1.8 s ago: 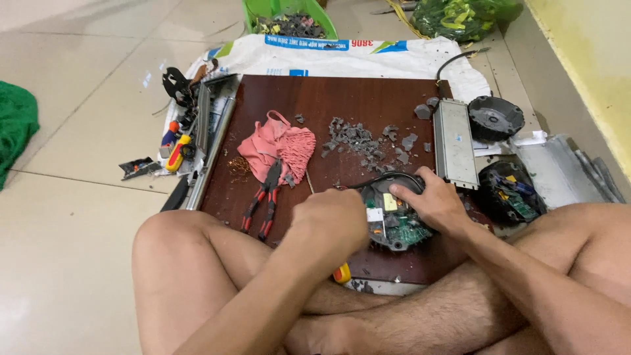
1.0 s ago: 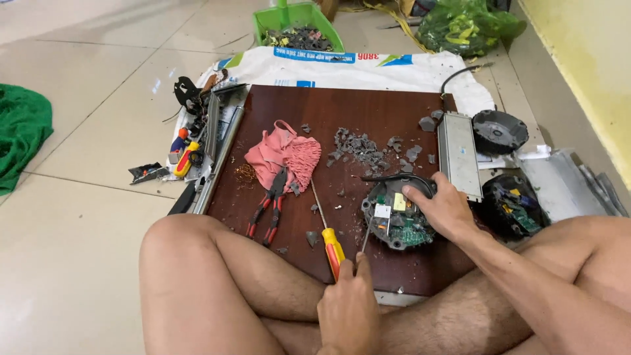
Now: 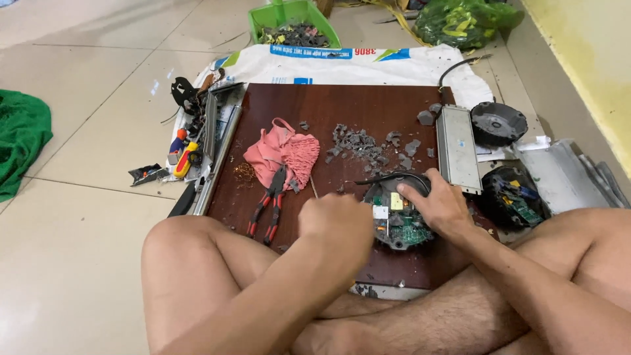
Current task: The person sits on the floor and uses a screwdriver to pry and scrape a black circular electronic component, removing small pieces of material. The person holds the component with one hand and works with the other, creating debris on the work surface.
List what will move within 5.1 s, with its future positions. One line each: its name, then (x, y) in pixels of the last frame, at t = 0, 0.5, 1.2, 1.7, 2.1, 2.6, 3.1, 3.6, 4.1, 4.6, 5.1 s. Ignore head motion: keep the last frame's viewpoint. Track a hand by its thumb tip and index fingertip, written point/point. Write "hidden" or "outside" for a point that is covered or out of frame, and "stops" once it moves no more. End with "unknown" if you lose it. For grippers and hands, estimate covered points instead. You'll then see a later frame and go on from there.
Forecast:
round black housing with circuit board and cables: (396, 212) (387, 198) (390, 202) (385, 201) (387, 204) (379, 216) (380, 216) (379, 221) (386, 220) (388, 207) (396, 200)
thin metal-shaft screwdriver: hidden hidden (353, 224) (353, 222) (353, 220) (344, 217) (340, 230) (339, 235) (346, 231) (352, 228) (350, 216)
left hand: (344, 235)/(354, 235) (387, 255)/(387, 256) (343, 251)/(342, 253) (378, 257)/(378, 256) (345, 251)/(344, 238) (327, 231)/(319, 225) (331, 256)/(328, 250) (324, 238)/(321, 239) (342, 241)/(337, 237) (343, 261)/(338, 255) (332, 238)/(339, 237)
right hand: (397, 184)/(418, 183) (392, 186)/(414, 180) (403, 184)/(426, 179) (393, 183)/(417, 174) (395, 184)/(421, 178) (380, 192)/(402, 184) (382, 193)/(396, 181) (376, 197)/(387, 183) (376, 196)/(386, 182) (407, 192)/(430, 183) (385, 182)/(412, 166)

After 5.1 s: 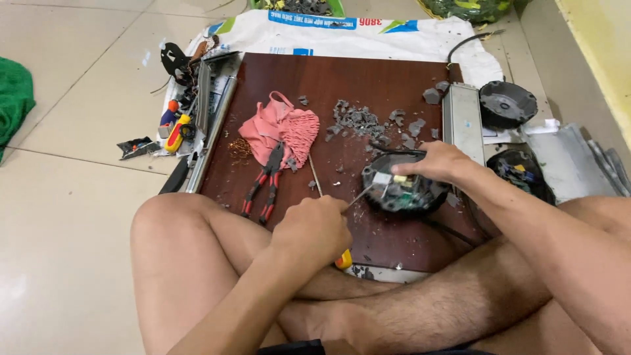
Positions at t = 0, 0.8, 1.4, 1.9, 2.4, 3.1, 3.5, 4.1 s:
round black housing with circuit board and cables: (402, 185) (391, 204) (392, 204) (403, 211) (397, 198) (393, 206) stops
thin metal-shaft screwdriver: (355, 200) hidden hidden hidden (355, 203) (351, 203) (364, 213) hidden
left hand: (336, 222)/(343, 222) (327, 217)/(320, 222) (334, 197)/(327, 199) (359, 228)/(360, 227) (340, 235)/(339, 238) (330, 216)/(337, 216) (345, 235)/(351, 229) (363, 226)/(370, 230)
right hand: (391, 166)/(419, 151) (374, 181)/(392, 159) (376, 180)/(387, 160) (379, 182)/(390, 165) (404, 178)/(416, 152) (395, 180)/(409, 167) (398, 185)/(416, 173) (404, 188)/(426, 177)

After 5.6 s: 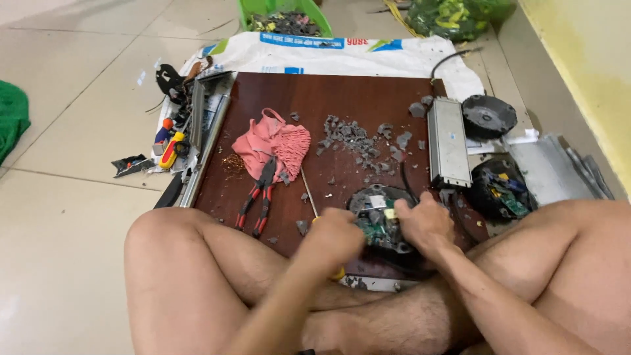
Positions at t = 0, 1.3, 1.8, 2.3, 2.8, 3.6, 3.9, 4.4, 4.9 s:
round black housing with circuit board and cables: (381, 219) (391, 203) (401, 219) (419, 207) (407, 216) (399, 214) (394, 222) (396, 223) (391, 209)
thin metal-shaft screwdriver: hidden (356, 224) (365, 228) (375, 231) (358, 249) (352, 216) (356, 224) hidden hidden
left hand: (350, 230)/(356, 234) (332, 237)/(331, 235) (359, 226)/(361, 231) (349, 248)/(361, 252) (334, 264)/(347, 257) (334, 232)/(346, 228) (341, 236)/(351, 237) (346, 221)/(349, 235) (406, 260)/(395, 257)
right hand: (400, 204)/(417, 204) (380, 170)/(386, 157) (380, 178)/(392, 173) (417, 171)/(424, 162) (398, 177)/(416, 176) (392, 199)/(415, 182) (391, 187)/(410, 187) (397, 184)/(397, 185) (413, 184)/(421, 186)

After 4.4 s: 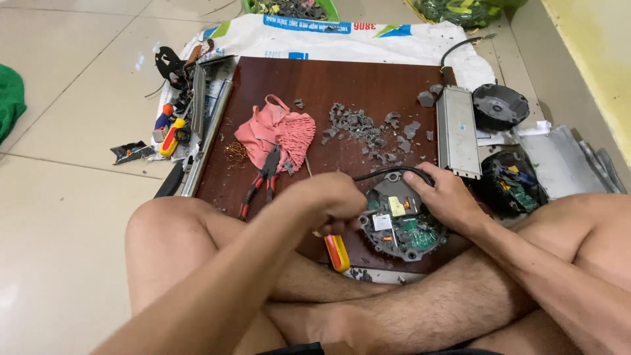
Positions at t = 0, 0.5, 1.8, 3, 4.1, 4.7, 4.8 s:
round black housing with circuit board and cables: (401, 217) (396, 203) (390, 206) (397, 210) (397, 212) (397, 203) (396, 204)
thin metal-shaft screwdriver: hidden hidden hidden (353, 209) hidden (360, 200) (350, 189)
left hand: (351, 214)/(354, 228) (411, 255)/(400, 252) (443, 262)/(421, 206) (343, 221)/(348, 219) (343, 195)/(343, 197) (352, 218)/(354, 209) (343, 212)/(344, 200)
right hand: (403, 178)/(403, 179) (420, 178)/(427, 180) (411, 180)/(415, 178) (409, 180)/(417, 177) (404, 180)/(411, 179) (412, 172)/(423, 171) (411, 173)/(422, 172)

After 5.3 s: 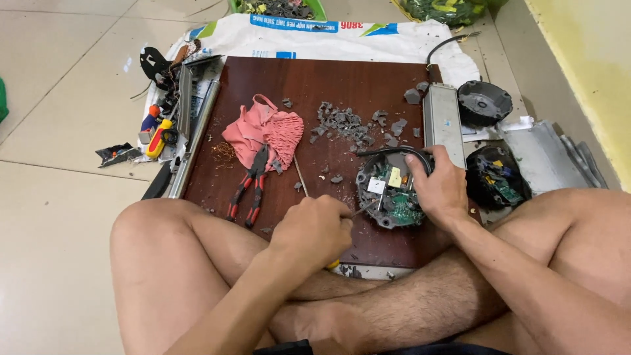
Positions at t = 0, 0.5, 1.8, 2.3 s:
round black housing with circuit board and cables: (393, 189) (393, 190) (381, 193) (395, 183)
thin metal-shaft screwdriver: (359, 211) (347, 214) (333, 194) (354, 200)
left hand: (336, 220)/(349, 228) (322, 230)/(328, 236) (313, 203)/(322, 205) (342, 228)/(347, 219)
right hand: (410, 156)/(423, 153) (413, 156)/(423, 154) (381, 172)/(398, 148) (401, 161)/(419, 141)

